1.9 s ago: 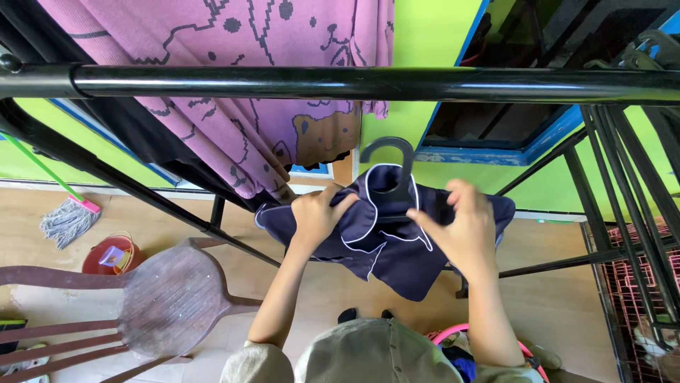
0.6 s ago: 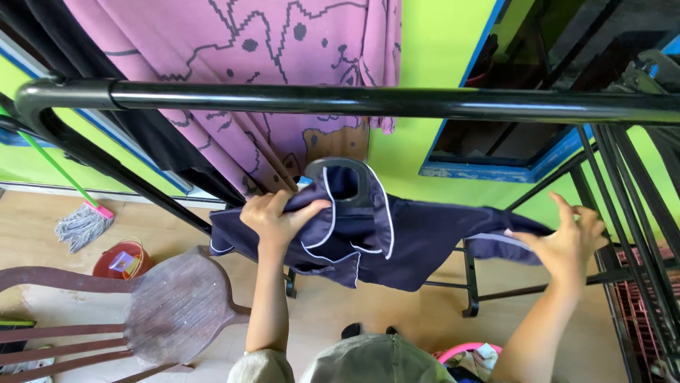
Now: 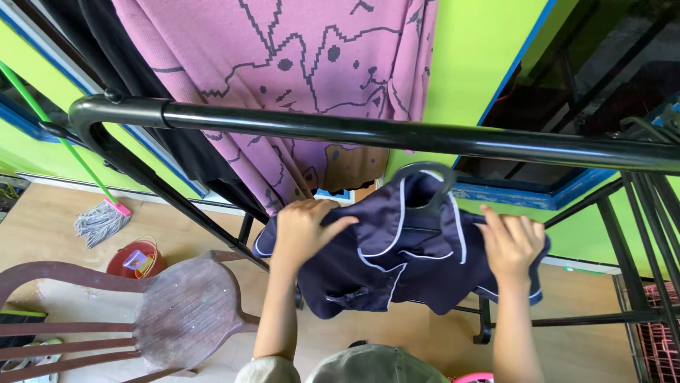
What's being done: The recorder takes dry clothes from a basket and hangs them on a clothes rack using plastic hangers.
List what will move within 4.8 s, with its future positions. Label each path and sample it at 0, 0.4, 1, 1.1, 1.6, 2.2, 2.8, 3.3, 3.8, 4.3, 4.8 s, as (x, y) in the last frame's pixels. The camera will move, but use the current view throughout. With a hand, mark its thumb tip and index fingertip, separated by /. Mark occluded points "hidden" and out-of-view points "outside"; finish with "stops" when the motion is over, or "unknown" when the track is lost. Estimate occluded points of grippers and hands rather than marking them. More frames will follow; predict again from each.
navy satin pajama shirt with white piping: (395, 268) (402, 270) (406, 259) (413, 261) (424, 255) (419, 213) (435, 182) (389, 55) (381, 51) (377, 59) (381, 70)
black plastic hanger: (427, 213) (434, 222) (415, 223) (425, 222) (426, 211) (420, 197) (468, 108) outside outside outside outside
left hand: (355, 220)/(334, 210) (324, 209)/(318, 210) (380, 197)/(379, 177) (373, 187)/(371, 175) (438, 260)/(408, 242) (430, 206)/(410, 202) (398, 112)/(365, 94) outside outside (236, 112)/(215, 117) (207, 219)/(200, 213)
right hand: (476, 222)/(484, 207) (485, 235)/(493, 219) (474, 236)/(480, 224) (479, 231)/(488, 220) (484, 225)/(491, 212) (479, 212)/(489, 198) (522, 132)/(539, 112) outside outside outside (588, 93)/(591, 88)

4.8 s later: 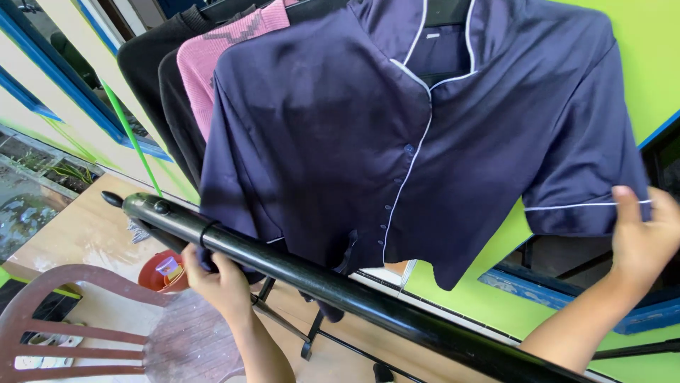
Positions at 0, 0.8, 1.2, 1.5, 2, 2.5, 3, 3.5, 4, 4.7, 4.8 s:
navy satin pajama shirt with white piping: (409, 144) (405, 164) (405, 164) (405, 164) (405, 164) (405, 164) (405, 164) hidden hidden hidden hidden
left hand: (221, 245)/(216, 239) (344, 288)/(323, 262) (402, 334)/(397, 298) outside/(454, 362) outside outside outside outside outside outside outside
right hand: (611, 200)/(614, 196) (520, 288)/(550, 270) (502, 373)/(544, 357) outside outside outside outside outside outside outside outside

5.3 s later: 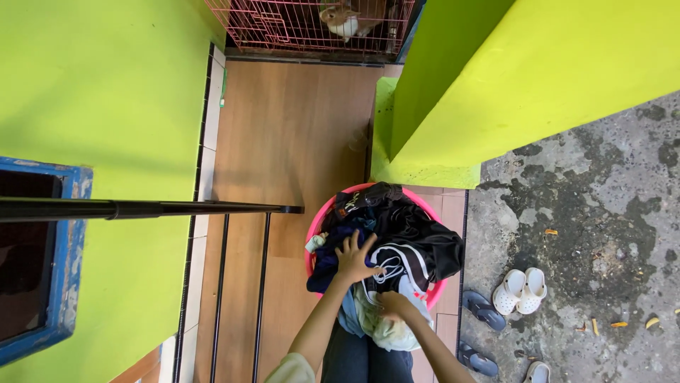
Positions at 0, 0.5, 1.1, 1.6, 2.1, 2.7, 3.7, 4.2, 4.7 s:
pale green patterned blouse: (388, 324) (386, 311) (386, 311) (386, 311) (390, 282) (393, 282) (452, 214) (448, 217) (398, 282)
royal blue garment: (331, 261) (337, 267) (341, 269) (342, 246) (346, 241) (359, 244) (312, 280) stops
black garment with white stripes: (414, 255) (415, 255) (413, 260) (401, 251) (417, 233) (427, 240) stops
left hand: (383, 272)/(375, 233) (375, 295)/(371, 289) (377, 286)/(372, 282) (356, 271)/(329, 249) (357, 256)/(342, 241) (361, 280)/(364, 267) (419, 239)/(400, 201) (340, 195)/(346, 186) (384, 255)/(380, 214)
right hand: (381, 310)/(381, 301) (382, 229)/(377, 218) (386, 249)/(387, 246) (389, 243)/(397, 223) (409, 253)/(415, 242) (409, 279)/(409, 264) (491, 202)/(485, 193) (544, 183)/(530, 160) (470, 221)/(465, 196)

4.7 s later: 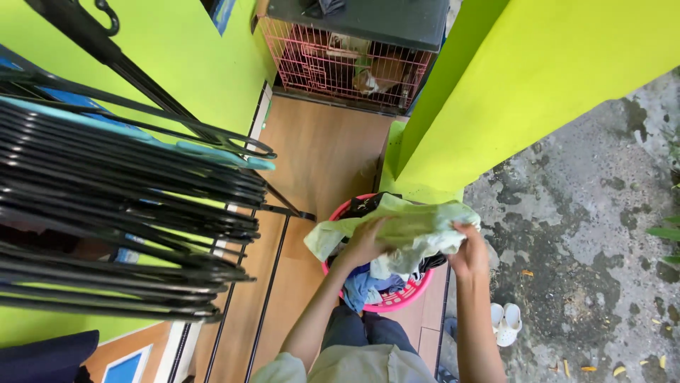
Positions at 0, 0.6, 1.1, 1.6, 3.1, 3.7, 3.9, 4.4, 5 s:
pale green patterned blouse: (409, 229) (415, 217) (411, 216) (394, 208) outside outside outside outside outside
left hand: (393, 252)/(392, 220) (337, 161)/(340, 154) (336, 160)/(335, 157) (295, 151)/(297, 151) outside outside outside outside outside
right hand: (459, 225)/(456, 209) (501, 210)/(509, 194) (501, 194)/(498, 185) (451, 193)/(472, 180) (181, 234)/(182, 219) (227, 233)/(227, 234) (158, 209)/(149, 211) (160, 246)/(145, 248) (183, 237)/(172, 247)

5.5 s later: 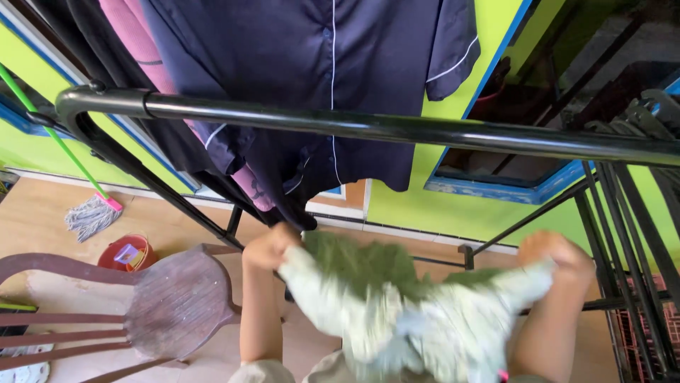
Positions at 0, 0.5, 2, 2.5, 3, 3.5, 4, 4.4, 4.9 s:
pale green patterned blouse: (409, 309) (412, 228) (356, 250) (372, 245) (386, 251) (363, 227) (329, 222) (316, 230) (340, 225)
black plastic hanger: hidden hidden hidden hidden hidden (503, 277) (452, 249) (452, 238) (423, 222)
left hand: (308, 247)/(313, 239) (311, 193)/(321, 183) (339, 234)/(336, 220) (344, 223)/(339, 220) (362, 223)/(358, 217) (338, 203)/(335, 184) (314, 198)/(311, 179) (296, 196)/(293, 182) (324, 207)/(326, 188)
right hand: (515, 242)/(507, 240) (506, 214)/(502, 210) outside unknown

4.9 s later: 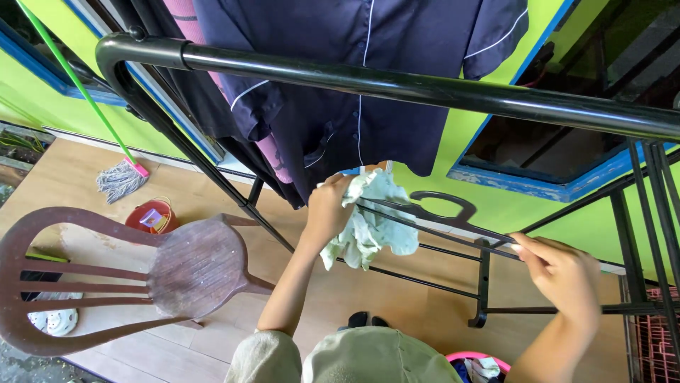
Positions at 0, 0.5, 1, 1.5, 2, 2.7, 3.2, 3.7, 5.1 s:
pale green patterned blouse: (367, 218) (381, 221) (373, 222) (370, 229) (426, 228) (425, 252) (406, 251) (431, 232) (437, 247)
black plastic hanger: (452, 223) (424, 212) (429, 198) (406, 185) (411, 217) (419, 230) (431, 225) (422, 207) (491, 220)
left hand: (352, 197)/(356, 178) (380, 191)/(382, 171) (388, 183)/(381, 183) (378, 189)/(363, 187) (350, 218)/(363, 206) (368, 241)/(372, 227) (381, 235)/(385, 221) (364, 208)/(368, 184) (322, 195)/(328, 181)
right hand: (520, 248)/(512, 232) (482, 230)/(477, 217) (471, 227)/(501, 224) (461, 222)/(459, 220) (517, 205)/(521, 202) (552, 198)/(557, 221) (476, 233)/(497, 218) (489, 231)/(501, 224) (557, 245)/(574, 236)

